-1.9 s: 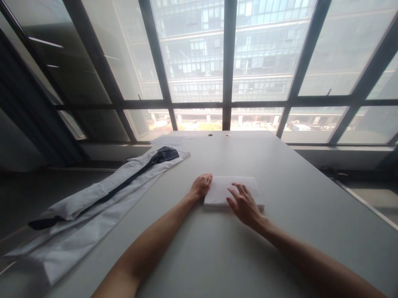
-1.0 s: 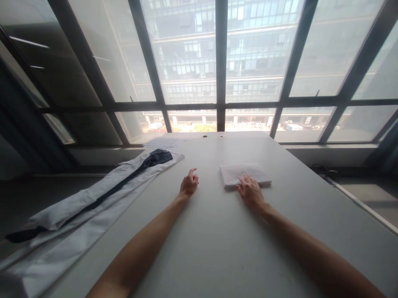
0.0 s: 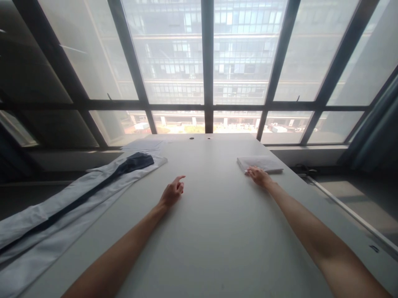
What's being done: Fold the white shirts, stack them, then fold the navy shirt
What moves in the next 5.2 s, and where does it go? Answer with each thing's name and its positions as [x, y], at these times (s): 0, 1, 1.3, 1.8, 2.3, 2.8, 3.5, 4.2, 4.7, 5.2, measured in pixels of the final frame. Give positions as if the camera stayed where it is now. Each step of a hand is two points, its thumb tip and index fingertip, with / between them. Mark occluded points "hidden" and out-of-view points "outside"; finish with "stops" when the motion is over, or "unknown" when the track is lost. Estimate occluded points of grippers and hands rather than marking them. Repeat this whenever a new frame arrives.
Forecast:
white long-sleeved shirt: [62, 199] [62, 199] [62, 199] [62, 199] [62, 199] [62, 199] [62, 199] [53, 208] [51, 198] [93, 198]
left hand: [182, 183]/[186, 177] [184, 184]/[187, 180] [187, 189]/[190, 181] [189, 191]/[192, 185] [189, 191]/[192, 186] [189, 194]/[192, 188] [118, 176]/[117, 168] [87, 187]/[93, 188] [85, 172]/[88, 171] [153, 178]/[150, 174]
right hand: [247, 172]/[246, 170] [236, 176]/[233, 175] [236, 177]/[233, 177] [244, 173]/[246, 169] [224, 184]/[222, 182] [213, 196]/[212, 191] stops

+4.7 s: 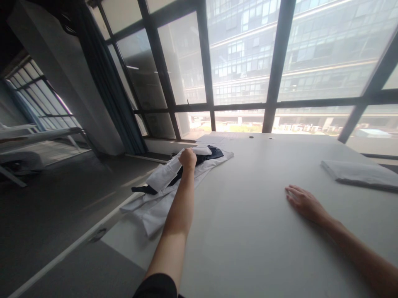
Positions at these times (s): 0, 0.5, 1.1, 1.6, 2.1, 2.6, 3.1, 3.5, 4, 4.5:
white long-sleeved shirt: [176, 164] [194, 170] [194, 170] [240, 177] [243, 178] [261, 189] [266, 192] [285, 217] [275, 222] [277, 232]
left hand: [191, 151]/[191, 151] [230, 164]/[226, 161] [228, 167]/[226, 166] [265, 173]/[263, 176] [232, 174]/[231, 170] [248, 197]/[253, 183] [277, 204]/[264, 188] [270, 190]/[269, 191] [273, 203]/[280, 195] [280, 216]/[288, 209]
right hand: [288, 196]/[285, 190] [288, 195]/[285, 190] [288, 195]/[285, 189] [288, 194]/[284, 189] [291, 190]/[286, 183] [292, 184]/[292, 190] [290, 191]/[295, 200] [284, 212]/[300, 223] [291, 189]/[287, 189] unknown

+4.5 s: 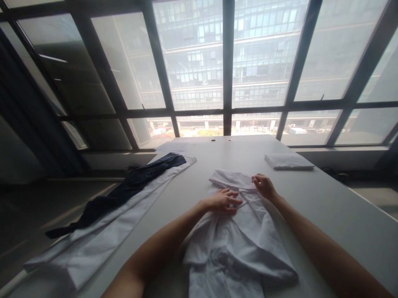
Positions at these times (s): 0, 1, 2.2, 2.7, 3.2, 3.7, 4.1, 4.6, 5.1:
white long-sleeved shirt: [235, 228] [235, 229] [234, 228] [233, 226] [233, 216] [234, 213] [233, 213] [230, 208] [231, 210]
left hand: [237, 211]/[243, 203] [215, 184]/[217, 180] [217, 183]/[216, 170] [213, 178]/[214, 164] [224, 168]/[224, 165] [223, 162]/[222, 157] [232, 180]/[228, 173] [226, 169]/[226, 165] [226, 177]/[224, 171]

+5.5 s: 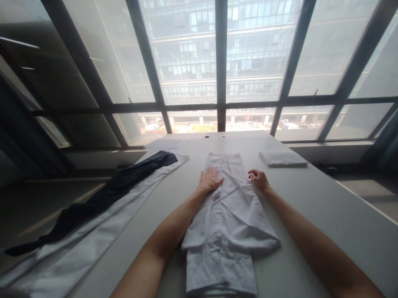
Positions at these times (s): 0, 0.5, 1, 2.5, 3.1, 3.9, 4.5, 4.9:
left hand: [223, 178]/[217, 170] [221, 176]/[216, 169] [221, 177]/[216, 170] [221, 177]/[216, 170] [221, 177]/[217, 170] [194, 171]/[194, 172] unknown
right hand: [251, 174]/[247, 174] [251, 174]/[247, 174] [238, 179]/[235, 174] [247, 163]/[247, 162] [262, 162]/[258, 163] [260, 165]/[256, 168] [260, 165]/[255, 169] [254, 168]/[251, 171]

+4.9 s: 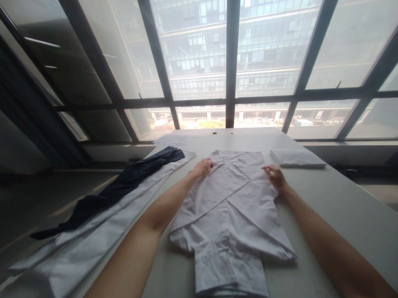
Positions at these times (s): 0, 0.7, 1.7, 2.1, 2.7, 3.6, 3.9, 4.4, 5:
white long-sleeved shirt: [229, 207] [232, 206] [235, 201] [235, 200] [234, 200] [232, 199] [232, 199] [231, 195] [230, 197]
left hand: [212, 167]/[214, 167] [212, 167]/[211, 163] [244, 182]/[236, 171] [229, 167]/[231, 166] unknown
right hand: [264, 168]/[261, 170] [256, 174]/[256, 176] [262, 174]/[260, 169] [262, 174]/[260, 169] [262, 174]/[260, 170] [244, 179]/[243, 181] [283, 160]/[278, 162] [266, 178]/[266, 170] [345, 163]/[350, 159]

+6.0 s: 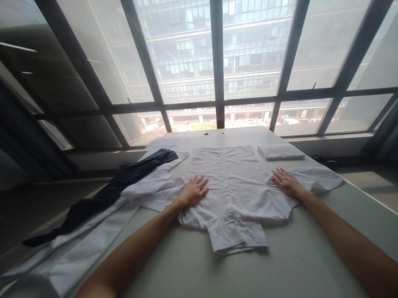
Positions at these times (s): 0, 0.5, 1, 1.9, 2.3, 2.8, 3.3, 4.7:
right hand: [273, 178]/[272, 172] [266, 177]/[264, 170] [250, 190]/[243, 184] [247, 198]/[241, 188] stops

